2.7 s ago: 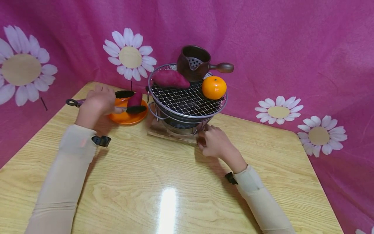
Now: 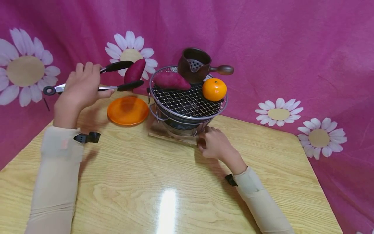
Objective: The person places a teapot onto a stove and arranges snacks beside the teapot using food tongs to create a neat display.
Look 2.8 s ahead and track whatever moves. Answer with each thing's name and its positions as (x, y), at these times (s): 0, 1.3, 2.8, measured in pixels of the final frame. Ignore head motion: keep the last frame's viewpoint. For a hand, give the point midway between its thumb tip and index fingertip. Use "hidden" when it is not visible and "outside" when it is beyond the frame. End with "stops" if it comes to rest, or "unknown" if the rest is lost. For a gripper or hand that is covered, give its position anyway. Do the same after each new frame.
metal food tongs with black tips: (103, 84) (102, 79) (123, 60)
purple sweet potato: (135, 72) (140, 59) (179, 54)
left hand: (112, 84) (113, 74) (141, 56)

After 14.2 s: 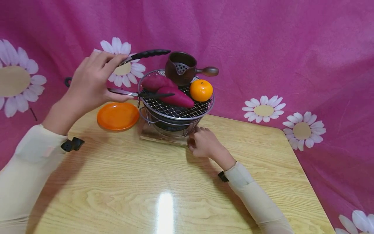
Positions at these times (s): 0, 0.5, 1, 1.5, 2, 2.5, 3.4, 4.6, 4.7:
metal food tongs with black tips: (122, 86) (127, 96) (133, 106) (139, 119) (141, 131) (140, 132) (139, 137) (140, 152) (140, 152)
left hand: (133, 80) (142, 89) (149, 100) (154, 113) (157, 125) (156, 126) (155, 130) (154, 145) (153, 145)

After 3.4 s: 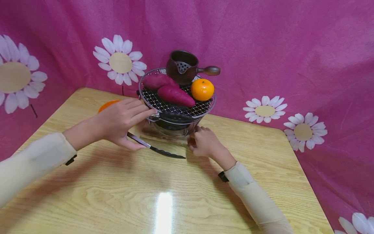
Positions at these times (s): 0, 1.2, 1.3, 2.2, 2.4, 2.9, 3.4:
metal food tongs with black tips: (139, 135) (140, 150) (140, 150) (140, 154) stops
left hand: (156, 128) (154, 144) (154, 144) (152, 148) stops

